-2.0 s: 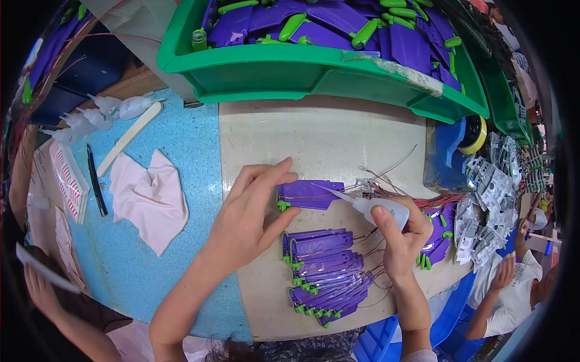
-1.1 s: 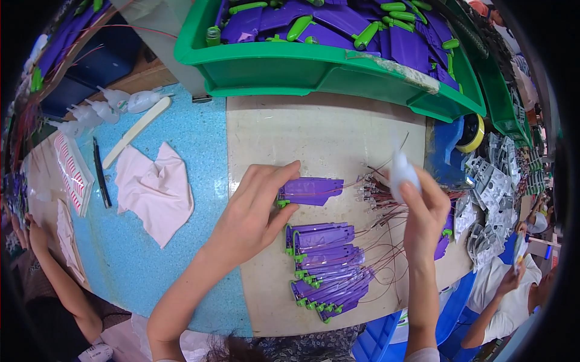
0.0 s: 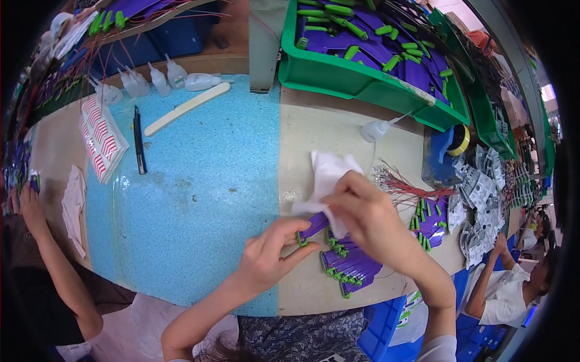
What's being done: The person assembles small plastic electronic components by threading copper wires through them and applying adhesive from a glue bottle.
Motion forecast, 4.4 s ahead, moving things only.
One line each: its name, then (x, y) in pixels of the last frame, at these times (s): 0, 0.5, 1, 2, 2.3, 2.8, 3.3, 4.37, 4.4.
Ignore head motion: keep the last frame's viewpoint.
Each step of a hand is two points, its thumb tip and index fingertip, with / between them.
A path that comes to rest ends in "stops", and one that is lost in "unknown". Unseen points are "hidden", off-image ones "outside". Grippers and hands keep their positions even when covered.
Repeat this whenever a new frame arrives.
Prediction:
translucent glue bottle: (375, 130) (375, 130) (403, 210) (410, 218) (396, 208) (408, 219) (397, 212) (395, 220) (395, 219)
pale pink cloth: (331, 186) (242, 121) stops
purple wing shell with wire: (314, 225) (336, 173) (340, 177) (335, 146) stops
purple wing shell with wire: (348, 212) (348, 212) (348, 212) (340, 194) (340, 194) (343, 192) (332, 156) stops
purple wing shell with wire: hidden hidden hidden (353, 228) (353, 228) (353, 228) (338, 197) (337, 170) (337, 170)
purple wing shell with wire: hidden hidden hidden hidden hidden hidden (344, 221) (343, 208) (342, 207)
left hand: (314, 247)/(302, 221) (323, 190)/(322, 157) (319, 187)/(328, 159) (322, 209)/(332, 184) (321, 210)/(330, 179) (322, 208)/(332, 174) (320, 215)/(324, 192) (316, 224)/(320, 212) (317, 224)/(321, 211)
right hand: (341, 212)/(325, 199) (376, 142)/(387, 125) (390, 216)/(391, 210) (404, 218)/(400, 214) (385, 208)/(386, 205) (397, 219)/(396, 218) (384, 212)/(386, 209) (388, 222)/(390, 219) (386, 220)/(389, 217)

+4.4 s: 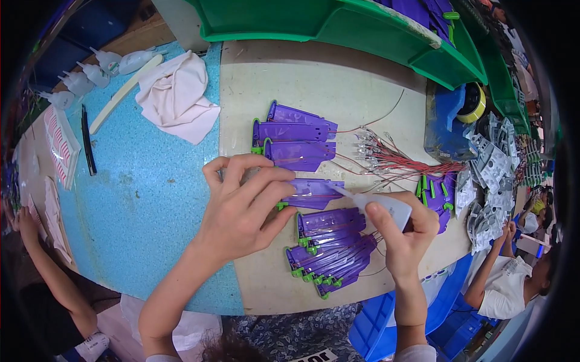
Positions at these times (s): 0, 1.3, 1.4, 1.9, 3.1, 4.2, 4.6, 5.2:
translucent glue bottle: (385, 210) (386, 231) (412, 235) (401, 242) (413, 272) (406, 277) (390, 279) (385, 274)
purple wing shell with wire: (312, 192) (307, 156) stops
purple wing shell with wire: (331, 222) (311, 200) (318, 177) stops
purple wing shell with wire: hidden (328, 227) (328, 227) (313, 211) (314, 183) (314, 183) (314, 183) hidden
purple wing shell with wire: hidden hidden hidden hidden hidden (322, 250) (320, 249) (315, 223)
left hand: (285, 211)/(285, 196) (287, 218)/(290, 201) (293, 241)/(303, 221) (285, 226)/(283, 220) (289, 273)/(291, 268) (298, 260)/(289, 253) (292, 255)/(288, 253) (297, 259)/(293, 255)
right hand: (373, 208)/(378, 203) (373, 228)/(380, 225) (397, 230)/(402, 226) (378, 237)/(386, 232) (399, 269)/(403, 259) (390, 274)/(395, 265) (371, 272)/(383, 264) (368, 269)/(376, 260)

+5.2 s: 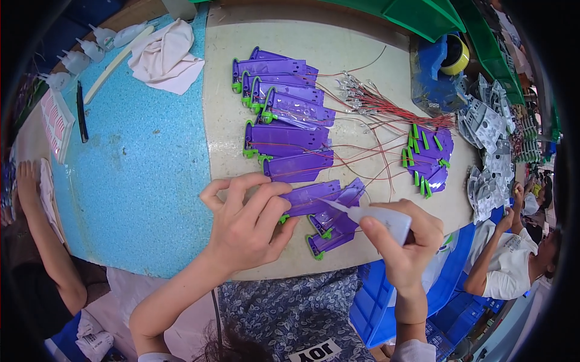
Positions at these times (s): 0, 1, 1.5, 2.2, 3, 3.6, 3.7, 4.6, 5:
translucent glue bottle: (383, 224) (391, 220) (410, 254) (389, 259) (372, 262) (376, 226) (370, 216) (397, 204) (355, 196)
purple wing shell with wire: (310, 197) (312, 174) stops
purple wing shell with wire: (339, 206) (314, 205) (302, 207) stops
purple wing shell with wire: (333, 237) (333, 237) (318, 236) (318, 232) (314, 235) stops
left hand: (287, 218)/(281, 210) (293, 224)/(289, 216) (308, 260)/(293, 245) (296, 247)/(292, 239) (226, 224)/(228, 213) (230, 225)/(233, 215) (231, 226)/(233, 215) (259, 188)/(275, 163) (242, 219)/(263, 204)
right hand: (364, 219)/(372, 209) (367, 220)/(377, 212) (391, 249)/(401, 239) (371, 256)/(383, 249) (343, 261)/(357, 248) (345, 223)/(359, 211) (342, 210)/(355, 199) (371, 197)/(379, 183) (326, 196)/(343, 183)

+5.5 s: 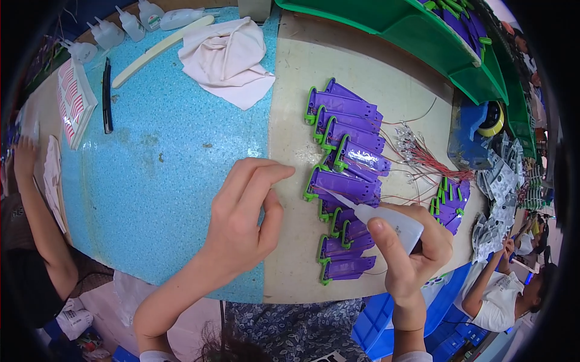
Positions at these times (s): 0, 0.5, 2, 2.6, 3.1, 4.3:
translucent glue bottle: (395, 227) (424, 201) (407, 158) (426, 127) (417, 119) (448, 106)
purple wing shell with wire: (348, 92) (348, 92) (348, 92) (348, 92) (348, 92) (352, 290)
left hand: (262, 192)/(286, 173) (283, 174)/(317, 159) (273, 174)/(300, 161) (274, 171)/(299, 157) (293, 99)/(321, 53) (319, 322)/(318, 265)
right hand: (365, 226)/(383, 211) (404, 191)/(409, 188) (378, 158)/(393, 149) (398, 120)/(405, 122) (395, 108)/(399, 123) (453, 192)/(452, 178)

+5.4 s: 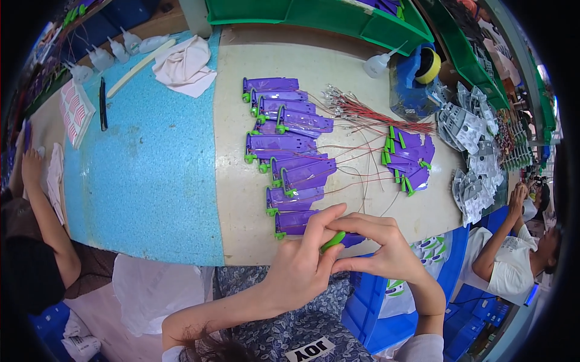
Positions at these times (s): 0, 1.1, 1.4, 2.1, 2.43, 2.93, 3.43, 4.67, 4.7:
purple wing shell with wire: (343, 241) (321, 247) (310, 269) hidden hidden hidden hidden hidden hidden
purple wing shell with wire: (309, 174) (309, 174) (309, 174) (303, 179) (306, 193) (329, 205) (326, 222) hidden hidden
purple wing cover with green tip: (344, 239) (318, 243) (308, 266) hidden hidden hidden hidden hidden hidden
purple wing cover with green tip: hidden hidden (418, 172) (306, 178) (312, 199) (330, 209) (323, 218) hidden hidden
left hand: (334, 245)/(336, 204) (329, 242)/(330, 244) (311, 272)/(308, 267) (279, 236)/(274, 231) (297, 208)/(290, 190) (317, 219)/(312, 201) (334, 213)/(334, 222) (282, 224)/(283, 205) (278, 214)/(279, 194)
right hand: (332, 270)/(329, 225) (400, 214)/(403, 201) (423, 186)/(427, 166) (306, 197)/(297, 174) (308, 207)/(318, 186) (341, 218)/(344, 202) (370, 233)/(374, 225) (349, 141)/(349, 131) (325, 127)/(324, 119)

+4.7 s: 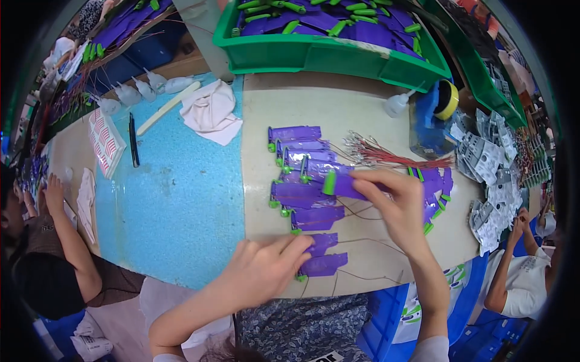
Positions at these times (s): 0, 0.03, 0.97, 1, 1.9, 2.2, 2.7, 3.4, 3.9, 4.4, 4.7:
purple wing shell with wire: (310, 157) (310, 157) (310, 157) (310, 157) (310, 157) (310, 157) (310, 157) (304, 153) (312, 190) (337, 236) (338, 252)
purple wing shell with wire: (322, 169) (322, 169) (345, 210) (346, 211) (325, 272) (310, 300) (283, 280) hidden hidden hidden hidden
purple wing cover with green tip: (349, 185) (341, 179) (350, 215) (351, 216) (326, 268) (310, 298) (283, 278) hidden hidden hidden hidden
purple wing cover with green tip: hidden hidden hidden hidden hidden hidden (428, 194) (308, 156) (320, 196) (345, 242) (341, 255)
left hand: (304, 265)/(305, 249) (300, 256)/(302, 239) (343, 228)/(333, 204) (344, 231)/(335, 206) (339, 272)/(334, 278) (313, 304)/(311, 294) (275, 286)/(275, 274) (277, 200)/(272, 190) (313, 209)/(304, 179) (338, 246)/(328, 224) (330, 262)/(329, 243)
right hand: (368, 188)/(368, 179) (346, 176)/(345, 167) (343, 221)/(362, 200) (345, 222)/(363, 201) (409, 229)/(411, 217) (423, 199)/(423, 183) (427, 199)/(429, 181) (309, 160)/(305, 146) (316, 207)/(335, 181) (340, 245)/(359, 225) (360, 250)/(369, 243)

